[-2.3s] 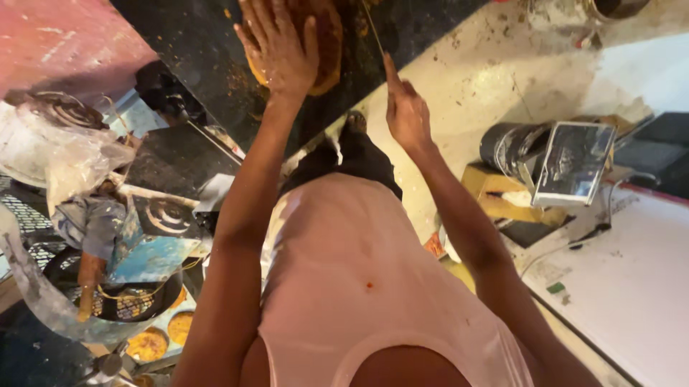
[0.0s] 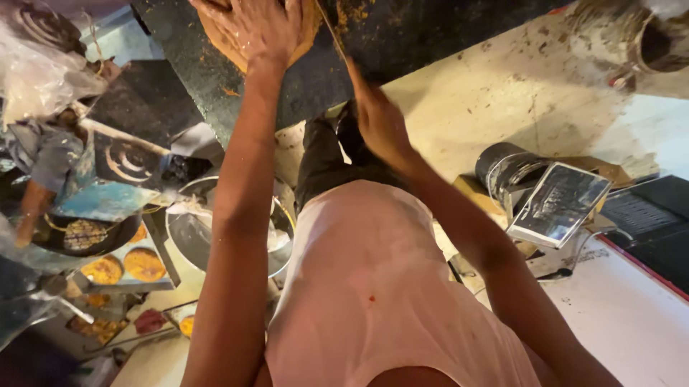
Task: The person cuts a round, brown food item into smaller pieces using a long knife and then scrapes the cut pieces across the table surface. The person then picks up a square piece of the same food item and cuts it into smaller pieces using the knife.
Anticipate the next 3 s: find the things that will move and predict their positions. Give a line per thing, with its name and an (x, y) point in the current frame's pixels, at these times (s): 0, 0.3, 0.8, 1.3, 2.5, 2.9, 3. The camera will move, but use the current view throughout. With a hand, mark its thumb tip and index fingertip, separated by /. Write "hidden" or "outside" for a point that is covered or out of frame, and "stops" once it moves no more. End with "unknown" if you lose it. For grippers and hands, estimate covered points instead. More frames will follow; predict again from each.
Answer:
round brown cake: (256, 24) (262, 25) (272, 27) (273, 32) (295, 22) stops
long knife: (338, 45) (359, 41) (337, 41) (337, 36) (364, 42) (368, 49) (367, 58)
right hand: (361, 98)/(354, 60) (372, 96)/(373, 61) (360, 86)/(349, 50) (357, 87)/(349, 48) (373, 83)/(371, 41) (379, 107)/(379, 72) (381, 107)/(380, 71)

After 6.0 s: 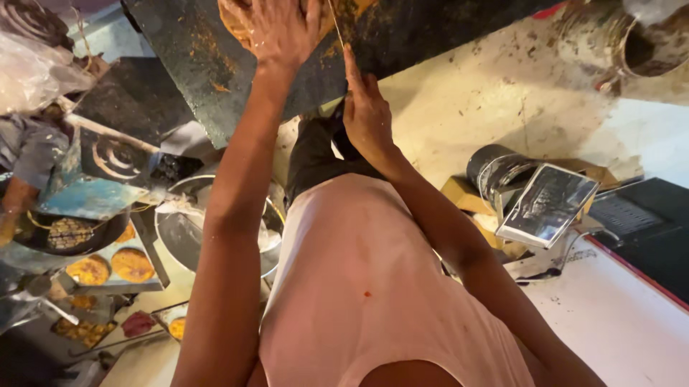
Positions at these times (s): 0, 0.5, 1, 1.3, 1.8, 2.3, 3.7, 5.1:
round brown cake: (273, 9) (286, 9) (300, 6) outside outside outside outside outside
long knife: (340, 37) (353, 36) (396, 34) (394, 24) (388, 14) (412, 31) outside (392, 38)
left hand: (312, 3)/outside outside (353, 38)/outside (323, 64)/(349, 22) outside outside outside (383, 7)/outside
right hand: (354, 101)/(353, 57) (357, 99)/(363, 53) (396, 90)/(403, 48) (402, 89)/(409, 45) (389, 81)/(399, 31) (410, 107)/(421, 64) (397, 58)/(401, 8) (389, 99)/(403, 60)

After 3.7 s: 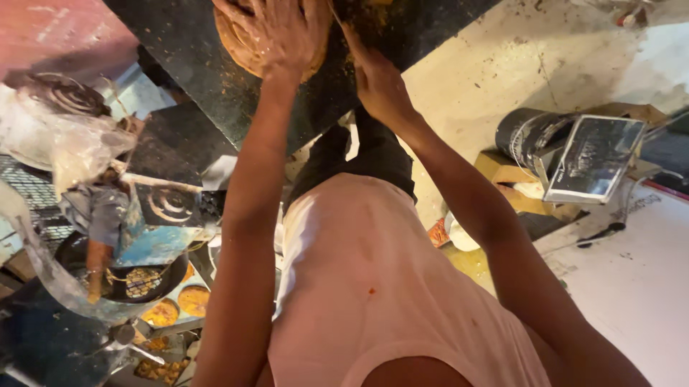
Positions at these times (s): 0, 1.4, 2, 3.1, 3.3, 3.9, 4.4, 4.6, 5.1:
round brown cake: (271, 30) (281, 17) (270, 20) (286, 25) (281, 25) (286, 26) (282, 23) (289, 19) (276, 24)
long knife: (338, 19) (355, 57) (336, 39) (348, 28) (346, 24) (354, 22) (354, 13) (375, 49) (339, 33)
left hand: outside (341, 30)/outside (312, 5)/outside outside outside outside outside outside (324, 2)/outside
right hand: (364, 75)/(355, 30) (366, 114)/(369, 77) (355, 112)/(354, 71) (378, 86)/(366, 44) (383, 86)/(369, 43) (386, 77)/(370, 31) (374, 68)/(366, 18) (389, 100)/(385, 56) (349, 90)/(353, 48)

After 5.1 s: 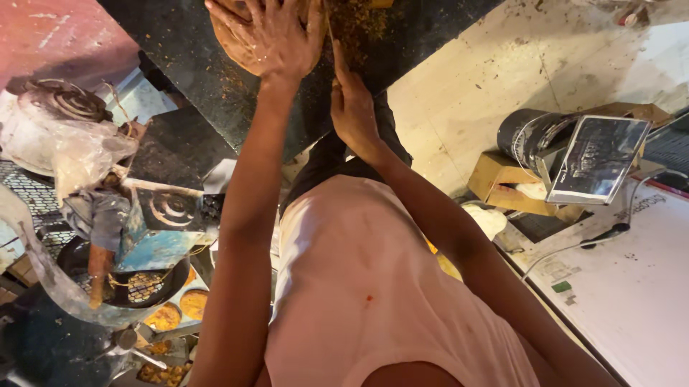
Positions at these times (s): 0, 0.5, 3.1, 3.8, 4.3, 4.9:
round brown cake: (267, 26) (267, 23) hidden (295, 40) (297, 38) (300, 25)
long knife: (331, 34) (340, 70) (363, 37) (354, 36) (353, 43) (380, 26)
right hand: (341, 91)/(344, 50) (351, 125)/(352, 91) (369, 50)/(369, 18) (369, 57)/(367, 27) (371, 69)/(364, 37) (396, 58)/(394, 26)

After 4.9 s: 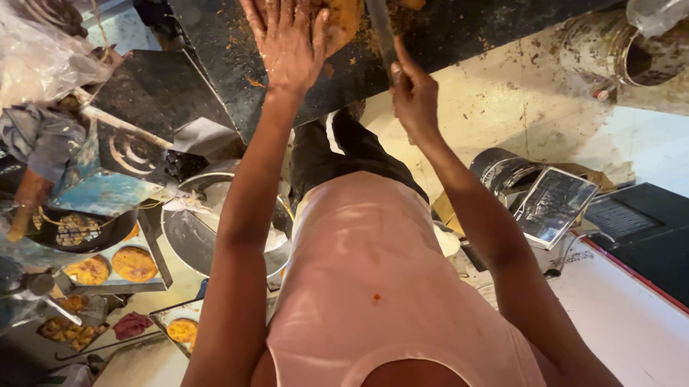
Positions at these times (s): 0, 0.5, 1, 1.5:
long knife: (383, 34) (371, 39) (363, 50) (363, 56)
left hand: (321, 16)/outside (329, 16)/outside (329, 18)/outside (304, 11)/outside
right hand: (392, 69)/(397, 38) (382, 72)/(386, 43) (375, 84)/(379, 55) (379, 98)/(381, 69)

